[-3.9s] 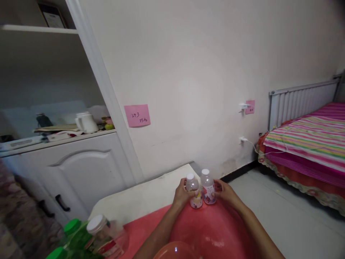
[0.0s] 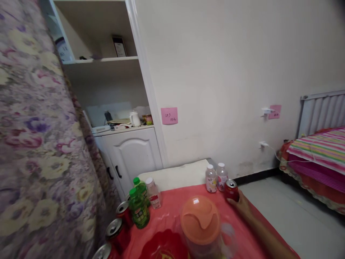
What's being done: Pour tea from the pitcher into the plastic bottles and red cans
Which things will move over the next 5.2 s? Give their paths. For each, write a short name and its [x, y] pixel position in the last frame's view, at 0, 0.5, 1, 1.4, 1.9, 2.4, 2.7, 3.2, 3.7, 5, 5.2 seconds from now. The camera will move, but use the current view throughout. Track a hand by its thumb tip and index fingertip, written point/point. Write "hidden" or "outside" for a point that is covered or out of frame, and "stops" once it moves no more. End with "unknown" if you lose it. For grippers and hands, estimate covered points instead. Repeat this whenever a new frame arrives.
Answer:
red can: [105, 254] [105, 254] [105, 254] outside outside outside outside outside hidden outside outside
clear pitcher with orange lid: [203, 232] [203, 232] [203, 232] [203, 232] [203, 232] [203, 232] [203, 232] [203, 232] [203, 232] [200, 243] [198, 255]
right hand: [228, 197]/[232, 187] [238, 206]/[240, 197] [243, 229]/[240, 219] [237, 243]/[236, 235] [237, 243]/[236, 236] [238, 242]/[237, 236] [238, 241]/[236, 235] [237, 241]/[236, 235] [240, 237]/[234, 232] [222, 225]/[234, 243] [218, 227]/[235, 246]

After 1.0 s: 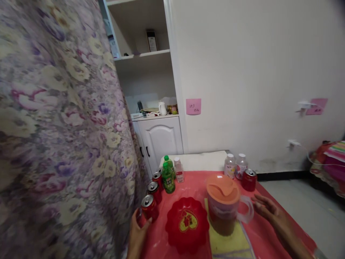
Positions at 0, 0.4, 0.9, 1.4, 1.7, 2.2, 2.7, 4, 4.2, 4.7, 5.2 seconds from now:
red can: [150, 209] [150, 206] [150, 209] [150, 211] [150, 212] [153, 211] hidden [182, 206] [183, 208] [183, 210] [182, 211]
clear pitcher with orange lid: [223, 204] [223, 204] [223, 204] [223, 204] [223, 204] [223, 204] [223, 204] [221, 203] [220, 208] [217, 214] [215, 211]
right hand: [257, 203]/[255, 197] [250, 210]/[249, 207] [250, 211]/[249, 208] [251, 210]/[250, 208] [251, 211]/[250, 208] [250, 210]/[249, 207] [253, 206]/[248, 204] [240, 191]/[249, 206] [237, 191]/[250, 206] [223, 193]/[241, 206] [216, 192]/[234, 202]

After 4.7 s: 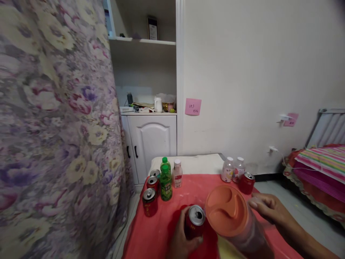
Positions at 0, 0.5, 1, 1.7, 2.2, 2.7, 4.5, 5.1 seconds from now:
right hand: [249, 200]/[265, 213] [240, 199]/[257, 209] [236, 198]/[254, 206] [234, 196]/[252, 203] stops

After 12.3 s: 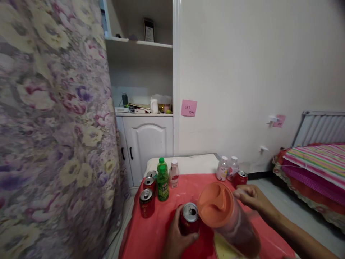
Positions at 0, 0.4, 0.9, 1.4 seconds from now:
clear pitcher with orange lid: [227, 218] [227, 198] [225, 201] [226, 202]
right hand: [233, 191]/[248, 199] [249, 187]/[255, 199] [247, 191]/[251, 203] [247, 194]/[245, 199]

